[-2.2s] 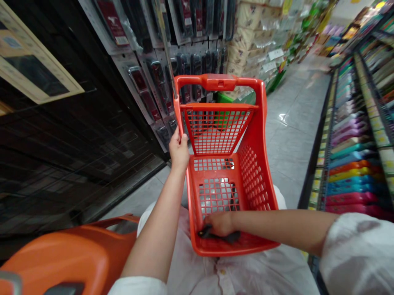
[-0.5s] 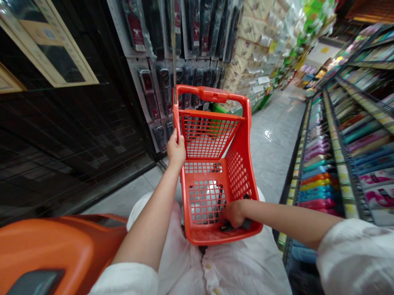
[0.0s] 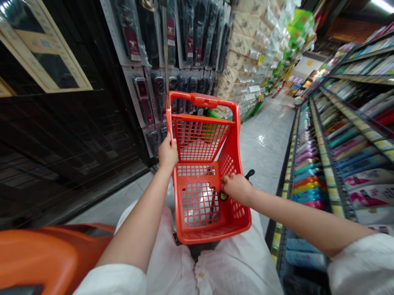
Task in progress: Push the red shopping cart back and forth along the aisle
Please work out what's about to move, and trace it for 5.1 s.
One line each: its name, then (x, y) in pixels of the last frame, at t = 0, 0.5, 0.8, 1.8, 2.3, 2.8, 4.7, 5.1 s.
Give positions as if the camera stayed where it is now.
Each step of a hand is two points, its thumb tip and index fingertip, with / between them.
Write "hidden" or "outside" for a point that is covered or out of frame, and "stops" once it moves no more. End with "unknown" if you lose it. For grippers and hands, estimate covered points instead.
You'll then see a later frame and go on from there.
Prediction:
gray and yellow cleaning cloth: (227, 192) (224, 155) (227, 179) (226, 150) (227, 191) (227, 211) hidden (214, 200)
left hand: (177, 139)/(175, 130) (174, 140)/(173, 131) (176, 141)/(167, 127) (173, 144)/(170, 126) (175, 145)/(171, 127) (171, 147)/(167, 129) (175, 146)/(173, 129) (176, 146)/(176, 128)
right hand: (228, 194)/(228, 197) (227, 157)/(227, 158) (227, 182)/(228, 180) (227, 153)/(226, 153) (234, 193)/(229, 190) (228, 210)/(227, 213) unknown

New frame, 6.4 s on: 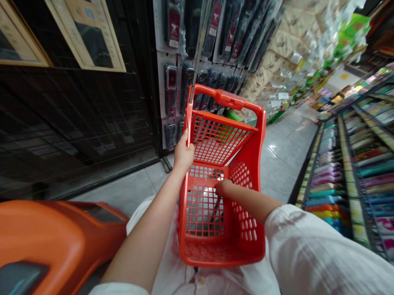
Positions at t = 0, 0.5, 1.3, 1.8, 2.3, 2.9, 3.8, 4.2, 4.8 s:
red shopping cart: (219, 176) (220, 177) (218, 176) (219, 177) (219, 175) (223, 176) (215, 163) (214, 161) (213, 157)
gray and yellow cleaning cloth: hidden hidden (237, 154) (231, 202) (250, 246) (221, 253) (225, 220) (247, 160) (244, 153)
left hand: (191, 145)/(191, 126) (193, 145)/(193, 125) (189, 145)/(190, 126) (192, 144)/(195, 125) (193, 143)/(196, 125) (190, 177)/(183, 159) (187, 153)/(190, 137) unknown

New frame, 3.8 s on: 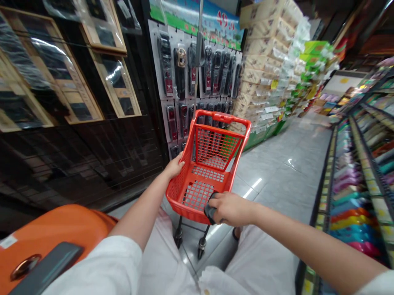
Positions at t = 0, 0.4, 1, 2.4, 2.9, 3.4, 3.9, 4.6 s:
red shopping cart: (208, 170) (206, 167) (203, 163) (220, 163) (226, 161) (219, 163) (218, 159) (218, 158)
gray and yellow cleaning cloth: (211, 209) (232, 162) (229, 157) (254, 160) (236, 169) (282, 140) (267, 149) (259, 161)
right hand: (218, 221)/(219, 223) (237, 166)/(236, 169) (234, 158)/(228, 154) (258, 161)/(251, 159) (237, 177)/(229, 166) (286, 141)/(279, 137) (266, 153)/(272, 144) (257, 160)/(264, 155)

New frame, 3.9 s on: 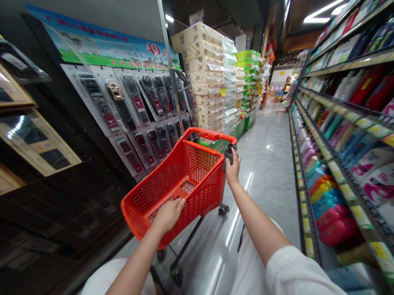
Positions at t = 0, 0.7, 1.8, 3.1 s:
gray and yellow cleaning cloth: (229, 157) (228, 169) (217, 165) (218, 169)
left hand: (185, 200)/(183, 211) (184, 198)/(182, 209) (195, 184)/(193, 195) (195, 184)/(194, 194)
right hand: (229, 161)/(231, 150) (225, 169)/(231, 161) (214, 172)/(215, 162) (219, 165)/(220, 159)

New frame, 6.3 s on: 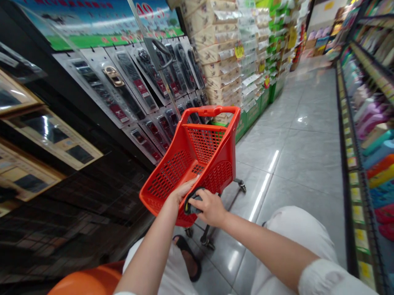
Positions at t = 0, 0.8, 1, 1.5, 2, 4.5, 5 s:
gray and yellow cleaning cloth: (195, 202) (220, 155) (221, 173) (216, 172) (233, 148) (226, 178) (219, 184)
right hand: (199, 210)/(188, 200) (221, 167)/(215, 157) (223, 166)/(226, 158) (214, 184)/(216, 169) (231, 152)/(236, 142) (225, 174)/(226, 165) (216, 183)/(218, 173)

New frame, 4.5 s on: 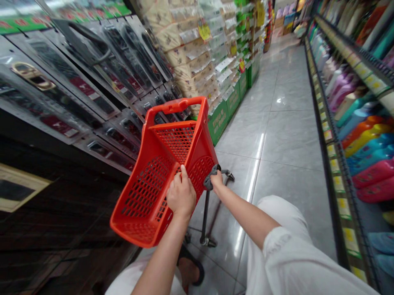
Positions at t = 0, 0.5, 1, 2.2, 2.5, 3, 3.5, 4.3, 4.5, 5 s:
red shopping cart: (167, 170) (168, 167) (168, 166) (170, 167) (170, 167) (168, 173) (174, 173) (182, 171) stops
gray and yellow cleaning cloth: (212, 177) (205, 185) (200, 191) (203, 165) (193, 185) (197, 184) (207, 181) (216, 186) (210, 164) (207, 157)
left hand: (187, 180)/(182, 166) (179, 181)/(181, 164) (176, 192)/(177, 174) (181, 191)/(181, 175) (181, 186)/(181, 172) (180, 196)/(182, 180) (189, 196)/(191, 179) (205, 182)/(207, 171) (207, 180)/(208, 172) (206, 183)/(207, 174)
right hand: (210, 174)/(211, 164) (202, 186)/(203, 174) (198, 192)/(200, 178) (202, 168)/(202, 156) (195, 200)/(189, 185) (195, 195)/(197, 179) (207, 184)/(210, 171) (215, 182)/(214, 169) (211, 177)/(208, 161) (215, 170)/(206, 156)

